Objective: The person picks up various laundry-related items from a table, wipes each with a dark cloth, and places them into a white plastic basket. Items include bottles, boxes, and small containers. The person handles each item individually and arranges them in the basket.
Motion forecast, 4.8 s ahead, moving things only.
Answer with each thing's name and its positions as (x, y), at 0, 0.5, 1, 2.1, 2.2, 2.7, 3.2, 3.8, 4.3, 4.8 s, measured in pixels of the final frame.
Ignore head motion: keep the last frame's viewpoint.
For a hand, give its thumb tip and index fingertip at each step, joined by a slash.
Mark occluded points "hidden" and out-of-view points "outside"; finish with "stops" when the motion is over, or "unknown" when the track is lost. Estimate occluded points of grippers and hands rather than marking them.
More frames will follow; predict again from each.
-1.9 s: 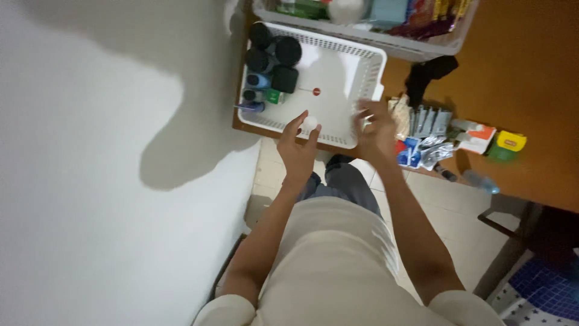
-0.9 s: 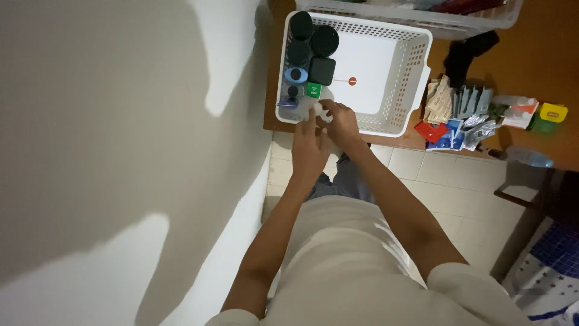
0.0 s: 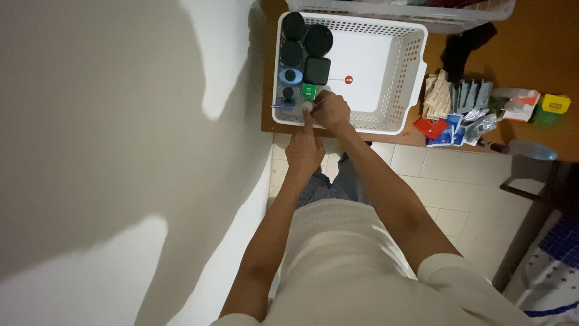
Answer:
light blue bottle: (532, 150) (532, 150) (532, 150) outside outside (433, 98) (434, 105) (431, 129) (454, 126) (434, 120)
black cloth: (464, 49) (464, 49) (464, 49) (464, 49) (464, 49) (467, 50) (470, 86) (456, 106) (484, 106) (463, 111)
left hand: (317, 142)/(302, 108) (319, 142)/(304, 108) (368, 144)/(374, 126) outside (577, 157)/outside (462, 106)/(449, 99) (448, 102)/(445, 103) (451, 115)/(440, 134) (461, 127)/(445, 142) (441, 115)/(441, 139)
right hand: (311, 111)/(317, 103) (310, 113)/(325, 96) (389, 130)/(393, 121) outside outside (470, 62)/(492, 43) (521, 93)/(532, 74) (532, 110)/(529, 90) (574, 99)/(544, 94) (566, 113)/(573, 81)

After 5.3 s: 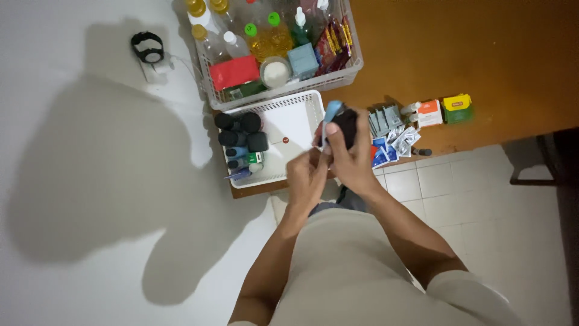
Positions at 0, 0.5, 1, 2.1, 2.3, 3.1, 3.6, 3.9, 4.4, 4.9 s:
light blue bottle: (329, 122) (292, 147) (313, 143) (296, 167) (291, 174) (256, 180) stops
black cloth: (344, 127) (308, 151) (327, 161) (347, 86) (362, 94) stops
left hand: (321, 149)/(323, 162) (284, 137)/(308, 128) (306, 131)/(319, 130) (300, 163)/(290, 155) (292, 175)/(280, 161) (242, 198)/(234, 185) (251, 196)/(242, 182) (247, 193)/(234, 180) (254, 197)/(240, 182) (329, 192)/(328, 178)
right hand: (329, 126)/(334, 114) (308, 147)/(311, 133) (342, 144)/(334, 148) (336, 112)/(338, 98) (296, 178)/(289, 160) (246, 187)/(245, 177) (248, 192)/(245, 177) (244, 197)/(243, 175) (249, 196)/(251, 175) (349, 193)/(354, 181)

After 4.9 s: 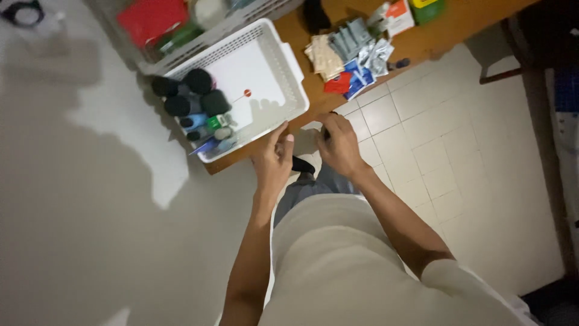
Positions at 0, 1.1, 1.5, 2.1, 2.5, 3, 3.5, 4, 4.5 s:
black cloth: (316, 14) (316, 14) (316, 14) (296, 18) (262, 97) (229, 118) (252, 97) (241, 92) (258, 93)
slim white bottle with printed label: (379, 13) (381, 16) (332, 21) (267, 74) (277, 122) (259, 143) (273, 140) (273, 127) (274, 86)
left hand: (290, 139)/(286, 124) (364, 32)/(364, 12) (343, 25)/(334, 3) (264, 74)/(261, 63) (264, 102)/(273, 103) (245, 129)/(258, 131) (254, 126)/(276, 139) (254, 118)/(274, 127) (237, 121)/(227, 111)
right hand: (313, 134)/(314, 119) (391, 6)/outside outside (308, 12)/(304, 3) (265, 77)/(261, 74) (231, 127)/(230, 115) (253, 102)/(270, 108) (259, 94)/(259, 96) (253, 95)/(260, 81)

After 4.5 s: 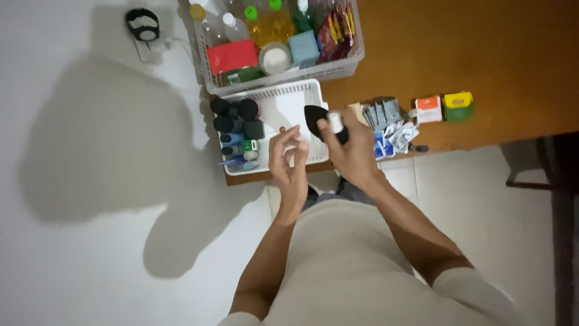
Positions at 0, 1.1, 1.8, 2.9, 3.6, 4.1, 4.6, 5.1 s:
black cloth: (322, 123) (337, 138) (374, 113) (365, 74) stops
slim white bottle with printed label: (336, 122) (320, 137) (350, 118) (275, 149) (265, 135) (255, 145) stops
left hand: (306, 139)/(300, 129) (317, 137)/(311, 127) (353, 121)/(346, 112) (277, 153)/(263, 145) (268, 166)/(258, 153) (286, 163)/(281, 149) (391, 135)/(393, 123) (412, 127)/(415, 116)
right hand: (322, 123)/(330, 115) (348, 127)/(346, 137) (381, 84)/(380, 93) (275, 153)/(273, 141) (262, 141)/(266, 132) (294, 146)/(296, 135) (423, 121)/(435, 105) (427, 112)/(427, 105)

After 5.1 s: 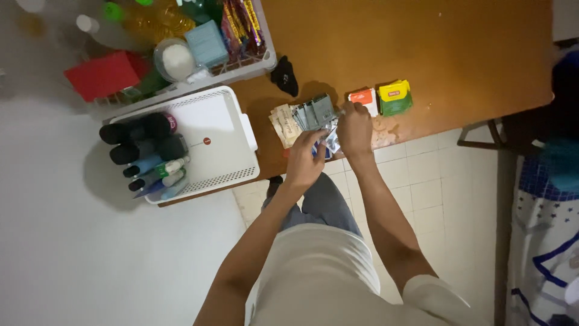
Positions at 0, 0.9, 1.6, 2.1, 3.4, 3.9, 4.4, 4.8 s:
black cloth: (284, 76) (277, 80) (197, 185) (192, 184) (240, 181) (260, 159) (265, 166) (285, 147)
small green bottle with white cap: (342, 114) (239, 134) (220, 178) (205, 211) (205, 192) (231, 190) (235, 159) (248, 152)
left hand: (323, 144)/(324, 131) (241, 145)/(233, 129) (210, 189)/(208, 180) (182, 205)/(201, 201) (203, 201)/(205, 183) (228, 197)/(215, 187) (221, 162)/(227, 152) (243, 158)/(236, 148)
right hand: (346, 117)/(345, 109) (286, 83)/(281, 71) (180, 184)/(182, 183) (171, 196)/(173, 182) (225, 191)/(226, 178) (258, 163)/(250, 159) (260, 179)/(253, 163) (275, 148)/(275, 133)

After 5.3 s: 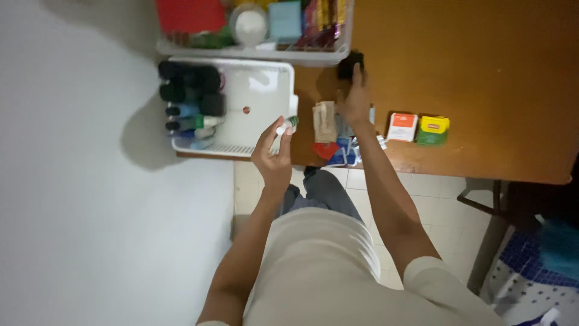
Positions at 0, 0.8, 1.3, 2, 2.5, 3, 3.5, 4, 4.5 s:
black cloth: (350, 66) (350, 67) (350, 67) (350, 67) (350, 67) (350, 67) (350, 67) (358, 74) (361, 91)
small green bottle with white cap: (287, 125) (209, 146) (215, 133) (212, 132) (219, 136) stops
small dark brown bottle with black cap: (379, 162) (379, 162) (379, 162) (379, 162) (379, 162) (387, 165) (394, 156) (334, 117) (326, 120)
left hand: (289, 131)/(282, 120) (206, 153)/(193, 140) (220, 160)/(206, 134) (226, 164)/(202, 132) (262, 169)/(266, 148) (364, 176)/(374, 165) (379, 162)/(389, 142) (341, 128)/(337, 111) (331, 126)/(327, 114)
right hand: (340, 91)/(360, 64) (214, 149)/(208, 134) (218, 134)/(217, 124) (216, 132)/(223, 120) (282, 160)/(286, 148) (384, 167)/(402, 159) (392, 154)/(407, 143) (369, 81)/(380, 63) (378, 85)/(384, 78)

